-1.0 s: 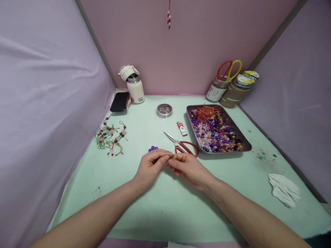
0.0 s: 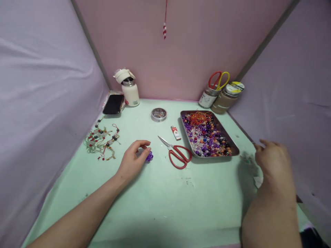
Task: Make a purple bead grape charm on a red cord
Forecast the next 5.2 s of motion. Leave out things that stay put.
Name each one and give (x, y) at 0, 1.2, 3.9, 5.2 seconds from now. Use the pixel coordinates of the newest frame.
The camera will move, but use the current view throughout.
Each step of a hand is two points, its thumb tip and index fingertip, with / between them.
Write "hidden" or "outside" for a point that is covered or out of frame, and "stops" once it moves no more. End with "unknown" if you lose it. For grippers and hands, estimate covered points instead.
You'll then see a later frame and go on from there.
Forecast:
red cord: hidden hidden (145, 176) (141, 142)
left hand: (150, 149)/(150, 144) (153, 157)/(158, 149) unknown
right hand: (256, 144)/(254, 141) (205, 113)/(199, 114) (143, 151)/(141, 150) (190, 115)/(183, 111)

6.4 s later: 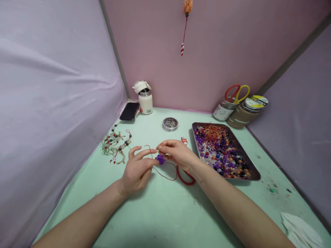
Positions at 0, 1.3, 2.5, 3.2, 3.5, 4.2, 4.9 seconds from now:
red cord: (157, 169) (154, 171) (154, 171) (156, 174) (156, 174) (192, 136) (186, 143)
left hand: (149, 166)/(158, 166) (153, 154)/(154, 152) (153, 154)/(153, 154) (158, 163)/(159, 162) (154, 159)/(155, 165) (153, 155)/(151, 161) (149, 152)/(149, 154)
right hand: (157, 148)/(159, 150) (153, 157)/(154, 157) (151, 159)/(154, 160) (156, 158)/(155, 161) (160, 150)/(159, 155) (251, 107)/(248, 105) (235, 129)/(233, 132)

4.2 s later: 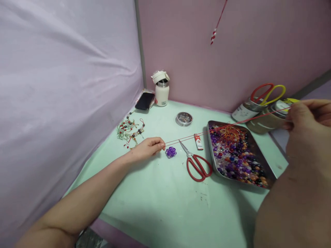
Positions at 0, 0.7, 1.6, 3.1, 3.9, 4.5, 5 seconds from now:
red cord: (212, 132) (201, 138) (174, 141) (170, 147) (173, 146) (170, 145) (171, 148)
left hand: (167, 145)/(164, 150) (163, 141)/(163, 144) (165, 144)/(166, 143) (169, 148)/(168, 150) (167, 144)/(165, 146) (167, 148)/(167, 149) (168, 147)/(169, 149)
right hand: (293, 107)/(289, 104) (258, 132)/(256, 134) (178, 139)/(179, 144) (173, 147)/(173, 150) (170, 147)/(170, 149) (173, 144)/(171, 145) (171, 148)/(173, 152)

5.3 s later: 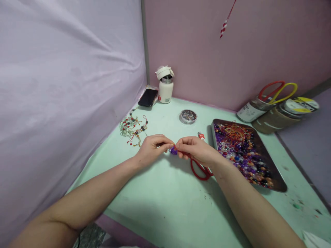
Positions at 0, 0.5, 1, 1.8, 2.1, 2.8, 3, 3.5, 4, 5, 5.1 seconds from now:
red cord: (176, 145) (176, 145) (176, 146) (178, 150) (181, 150) (180, 146) (174, 142) (170, 145) (176, 137) (187, 137) (188, 136)
left hand: (173, 145)/(175, 147) (174, 146)/(176, 147) (175, 148)/(176, 148) (175, 148)/(174, 149) (174, 146)/(173, 147) (174, 146)/(174, 146) (172, 144)/(174, 143) (169, 138)/(170, 139) (168, 136)/(168, 138) (195, 123)/(191, 123) (196, 122)/(195, 121)
right hand: (175, 147)/(177, 151) (175, 149)/(181, 154) (176, 151)/(179, 154) (176, 145)/(176, 149) (180, 145)/(178, 146) (179, 139)/(177, 141) (177, 142)/(175, 145) (177, 147)/(175, 149) (190, 137)/(190, 141) (197, 131)/(186, 123) (196, 130)/(186, 121)

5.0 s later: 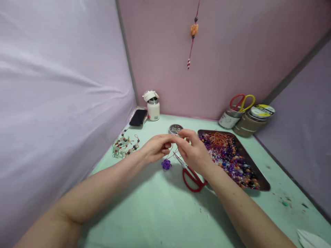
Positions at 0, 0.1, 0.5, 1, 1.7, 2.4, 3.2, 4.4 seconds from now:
red cord: (173, 152) (174, 150) (171, 153) (164, 149) (170, 147) (168, 145) (177, 149) (184, 148)
left hand: (177, 138)/(175, 138) (178, 137)/(178, 136) (178, 137)/(175, 141) (168, 128)/(167, 130) (170, 129)/(171, 132) (172, 133)/(173, 135) (176, 140)/(178, 141) (183, 152)/(184, 153)
right hand: (180, 145)/(170, 139) (180, 144)/(170, 137) (174, 149)/(167, 147) (158, 174)/(155, 168) (179, 141)/(176, 142) (175, 144)/(174, 143) (175, 141)/(174, 139) (209, 119)/(208, 120)

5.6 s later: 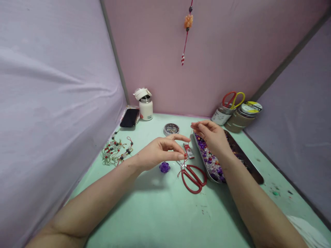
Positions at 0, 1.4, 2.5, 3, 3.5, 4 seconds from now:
red cord: (186, 153) (177, 158) (179, 155) (181, 147) stops
left hand: (185, 159)/(185, 159) (178, 138)/(178, 139) (179, 140)/(178, 141) (175, 137)/(175, 140) (175, 134)/(179, 140) (176, 139)/(173, 142)
right hand: (199, 123)/(198, 125) (178, 141)/(178, 143) (180, 140)/(179, 143) (187, 137)/(187, 140) (187, 137)/(187, 141) (182, 141)/(183, 144)

